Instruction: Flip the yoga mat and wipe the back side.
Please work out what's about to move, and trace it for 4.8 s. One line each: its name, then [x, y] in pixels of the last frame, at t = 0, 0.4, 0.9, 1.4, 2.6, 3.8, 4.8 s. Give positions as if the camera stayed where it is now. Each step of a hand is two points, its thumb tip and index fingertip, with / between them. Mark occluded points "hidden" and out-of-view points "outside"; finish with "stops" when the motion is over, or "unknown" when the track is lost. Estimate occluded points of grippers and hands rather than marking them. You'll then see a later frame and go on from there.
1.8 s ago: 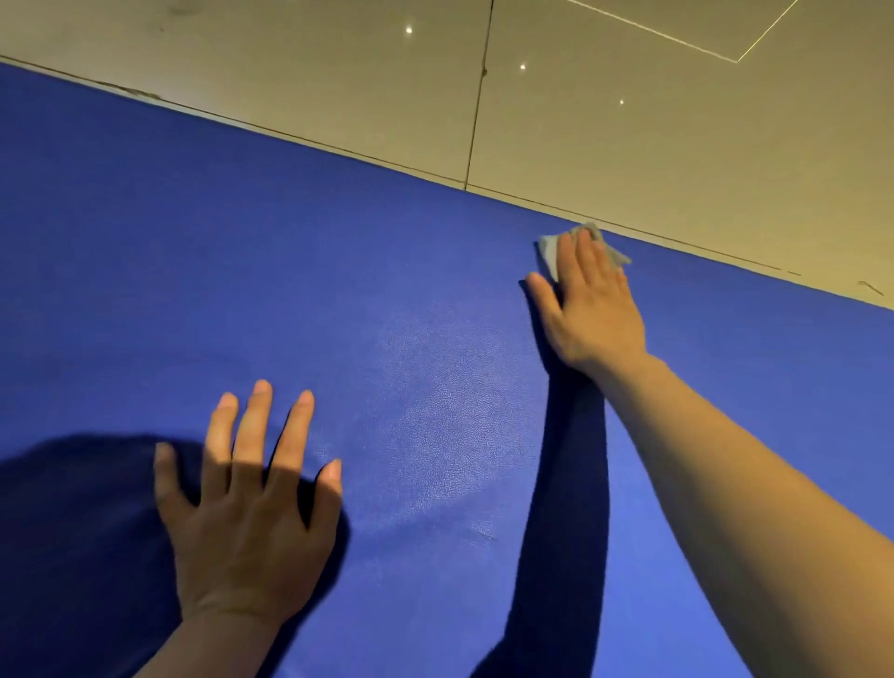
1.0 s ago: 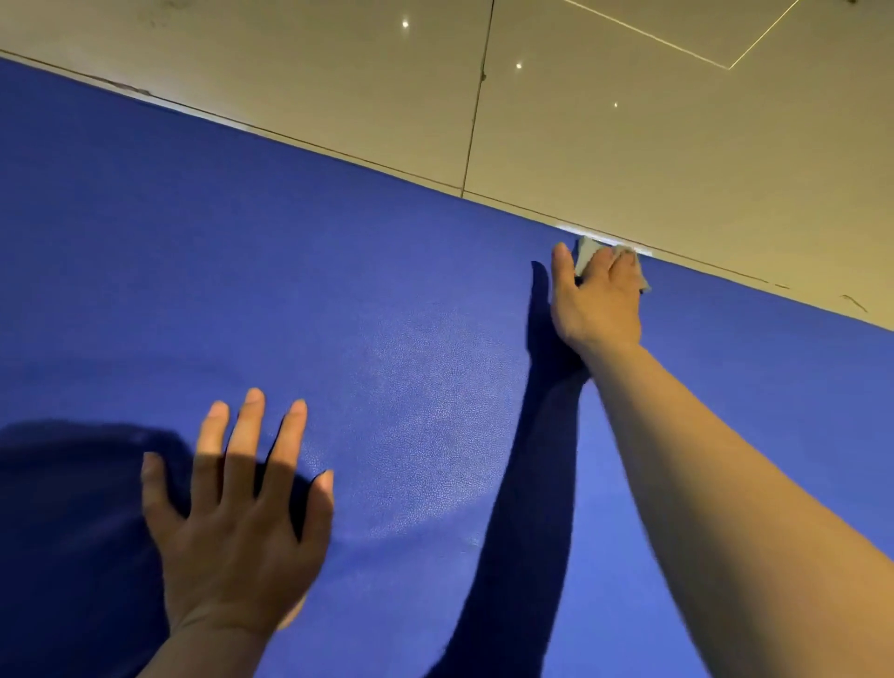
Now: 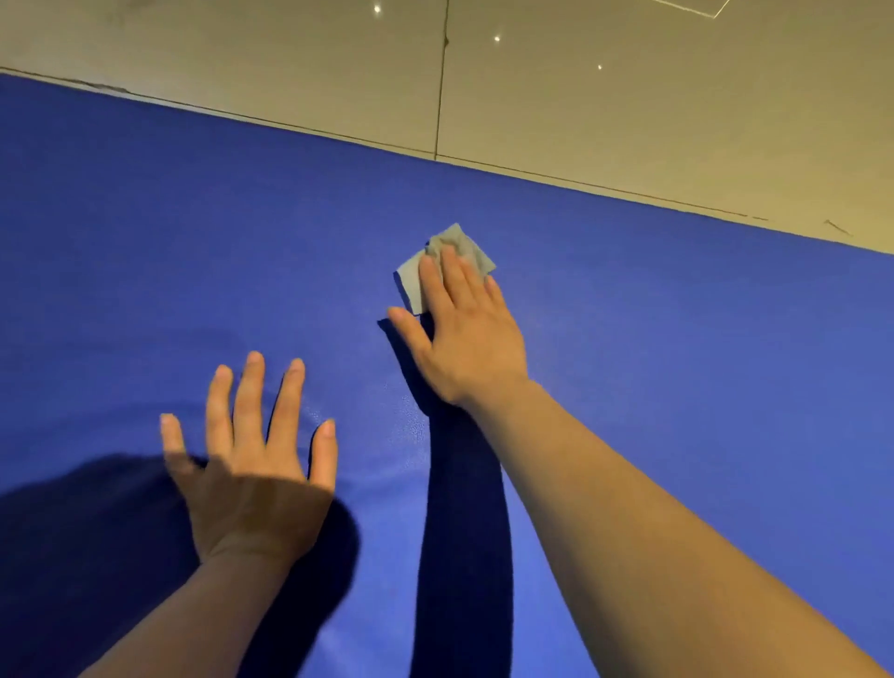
grey cleaning wipe: [443, 260] [537, 309] [645, 384] [638, 402] [418, 500] outside outside
left hand: [313, 421]/[283, 364] [311, 422]/[280, 370] [328, 427]/[293, 374] [326, 590]/[321, 482] outside outside outside
right hand: [402, 303]/[438, 247] [470, 327]/[526, 291] [579, 378]/[635, 362] [572, 418]/[618, 381] [376, 566]/[410, 480] outside/[346, 643] outside

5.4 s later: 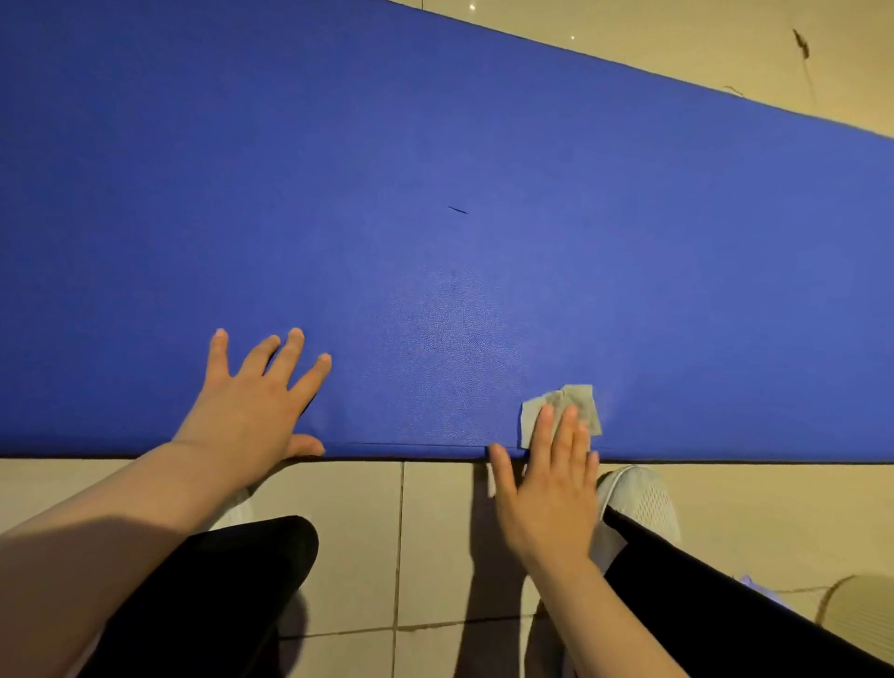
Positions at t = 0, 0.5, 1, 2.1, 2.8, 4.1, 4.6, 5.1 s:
grey cleaning wipe: [560, 412] [431, 410] [460, 361] [502, 367] [563, 346] [551, 274] [561, 229] [483, 199]
blue yoga mat: [458, 218] [458, 218] [456, 214] [526, 231] stops
left hand: [331, 435]/[327, 342] [288, 451]/[292, 381] [199, 404]/[173, 338] [315, 452]/[308, 369] [308, 434]/[297, 342] [308, 429]/[286, 317] [322, 383]/[326, 249] [328, 381]/[328, 247]
right hand: [498, 444]/[552, 406] [399, 487]/[410, 412] [459, 417]/[448, 376] [470, 412]/[482, 382] [513, 375]/[552, 340] [487, 305]/[533, 274] [513, 256]/[546, 235] [451, 236]/[473, 206]

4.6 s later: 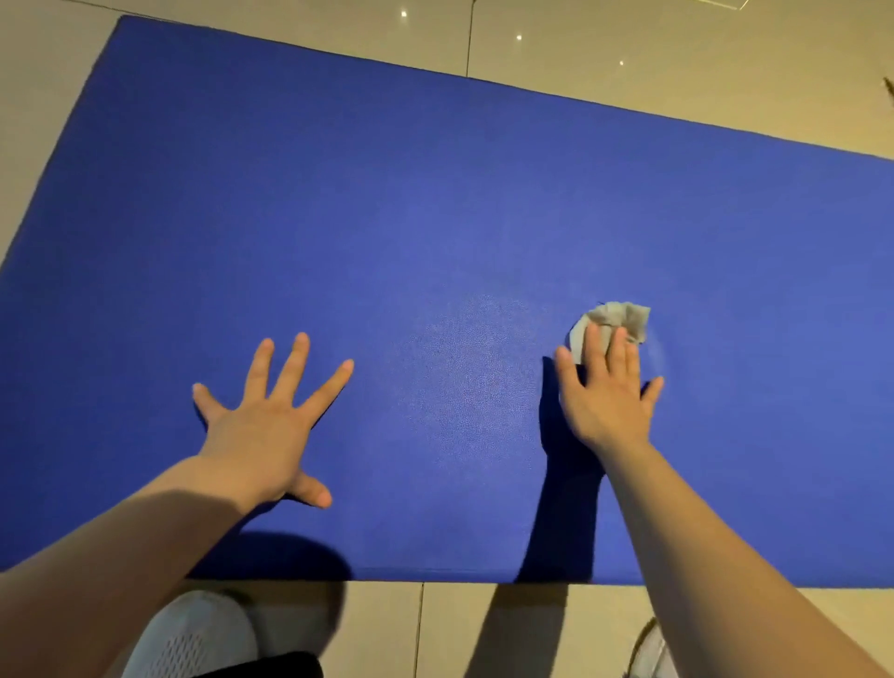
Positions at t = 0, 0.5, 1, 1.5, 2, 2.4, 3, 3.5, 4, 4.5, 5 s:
grey cleaning wipe: [609, 326] [522, 293] [491, 280] [543, 235] [583, 182] [528, 163] [505, 118] [447, 77] [523, 96] [629, 157] [624, 182]
left hand: [338, 500]/[350, 357] [344, 499]/[352, 351] [406, 371]/[369, 256] [410, 373]/[360, 255] [379, 282]/[332, 249] [384, 232]/[360, 209] [382, 228]/[361, 201] [384, 230]/[362, 200] [381, 229]/[360, 204] [390, 227]/[369, 206] [371, 275]/[355, 261]
right hand: [554, 354]/[591, 326] [485, 336]/[511, 296] [441, 327]/[474, 276] [475, 265]/[529, 235] [532, 213]/[571, 192] [485, 204]/[516, 170] [468, 163]/[497, 122] [404, 104]/[431, 87] [481, 118]/[508, 109] [574, 172]/[608, 184] [569, 206]/[613, 193]

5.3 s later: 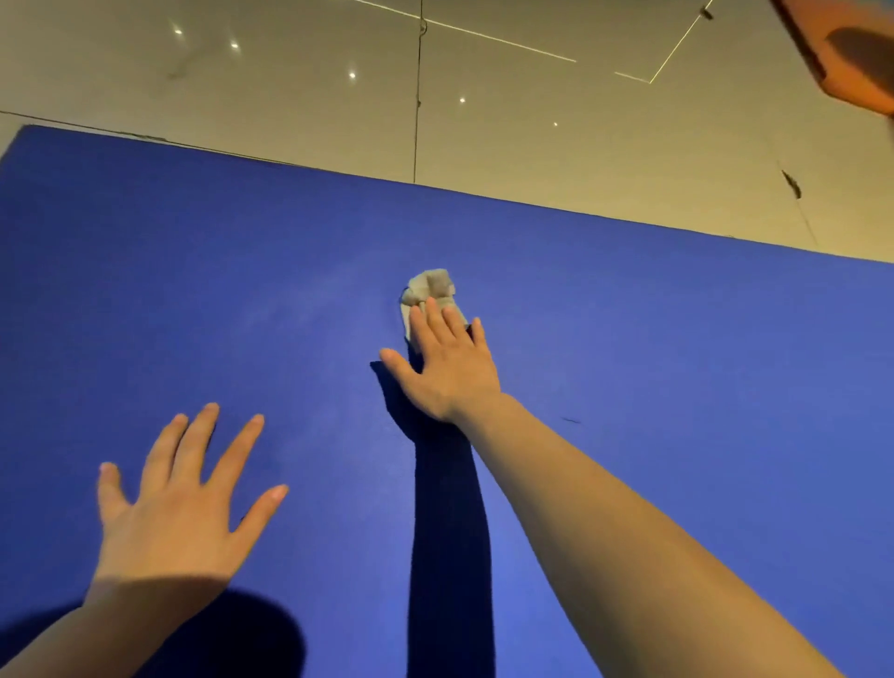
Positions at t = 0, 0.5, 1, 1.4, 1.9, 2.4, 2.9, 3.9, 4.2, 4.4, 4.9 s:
grey cleaning wipe: [430, 301] [550, 356] [597, 409] [382, 439] [504, 482] [614, 501] [530, 513] [490, 614] [559, 648] outside outside
left hand: [274, 491]/[252, 436] [289, 570]/[260, 526] [274, 587]/[246, 537] [311, 643]/[291, 569] outside/[210, 640] outside/[215, 639] outside/[203, 658] outside/[253, 672] outside outside outside
right hand: [389, 350]/[417, 304] [489, 376]/[533, 360] [541, 444]/[578, 409] [326, 523]/[370, 437] [414, 545]/[489, 474] [542, 544]/[596, 495] [483, 600]/[536, 516] outside/[468, 616] outside/[555, 658] outside/[564, 674] outside

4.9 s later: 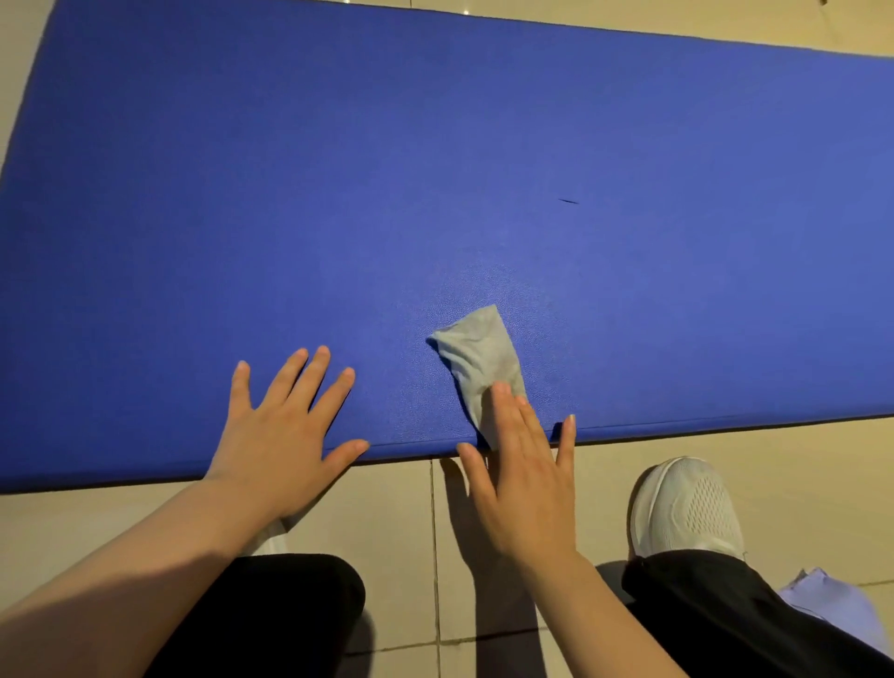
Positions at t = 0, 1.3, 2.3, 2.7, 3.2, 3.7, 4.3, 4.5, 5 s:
grey cleaning wipe: [481, 365] [405, 422] [369, 376] [373, 398] [393, 379] [380, 383] [398, 390] [397, 390] [403, 379]
left hand: [361, 431]/[320, 414] [399, 383]/[407, 333] [331, 345]/[352, 338] [355, 380]/[357, 373] [336, 394]/[362, 385] [340, 384]/[363, 383] [292, 417]/[289, 374] [299, 433]/[283, 375] [300, 435]/[284, 375]
right hand: [462, 441]/[491, 386] [414, 325]/[412, 354] [408, 368]/[399, 309] [422, 375]/[400, 369] [437, 391]/[424, 363] [380, 401]/[370, 334] [418, 431]/[408, 419] [398, 431]/[394, 416] [434, 417]/[409, 388]

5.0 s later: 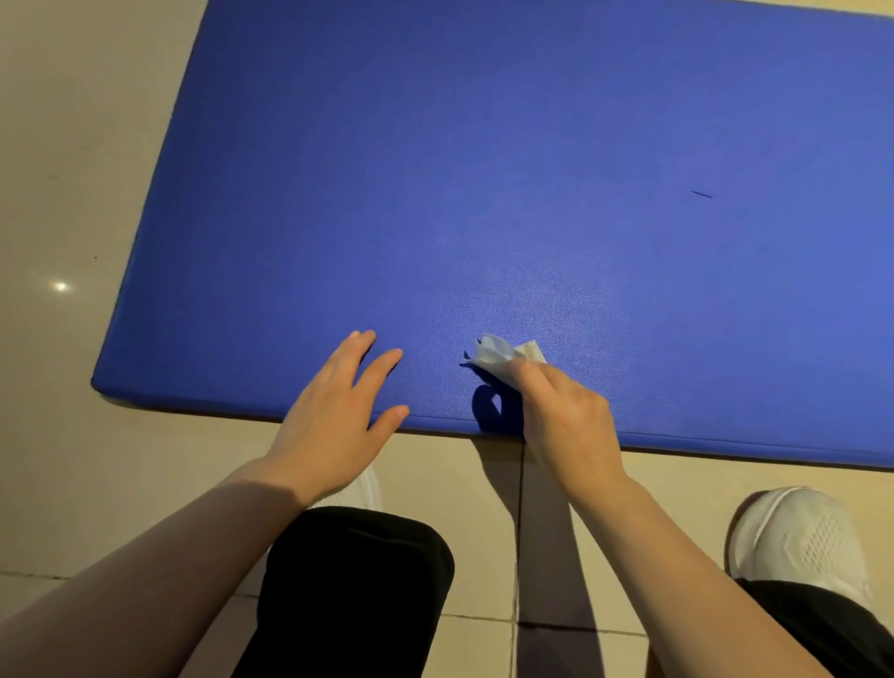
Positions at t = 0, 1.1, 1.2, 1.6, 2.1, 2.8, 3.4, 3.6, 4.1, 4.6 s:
grey cleaning wipe: [507, 359] [408, 364] [492, 336] [440, 338] [562, 260] [473, 215] [493, 165] [496, 156] [470, 151] [595, 134]
left hand: [405, 398]/[393, 339] [377, 432]/[371, 348] [374, 428]/[356, 341] [390, 363]/[379, 307] [389, 339]/[362, 270] [389, 336]/[363, 266] [403, 310]/[363, 164] [403, 297]/[369, 160] [393, 301]/[370, 174] [391, 298]/[372, 169]
right hand: [533, 402]/[514, 368] [381, 438]/[390, 375] [454, 407]/[471, 337] [412, 394]/[418, 359] [496, 284]/[531, 260] [419, 262]/[445, 226] [437, 212]/[473, 171] [453, 202]/[472, 168] [432, 195]/[443, 172] [520, 163]/[569, 139]

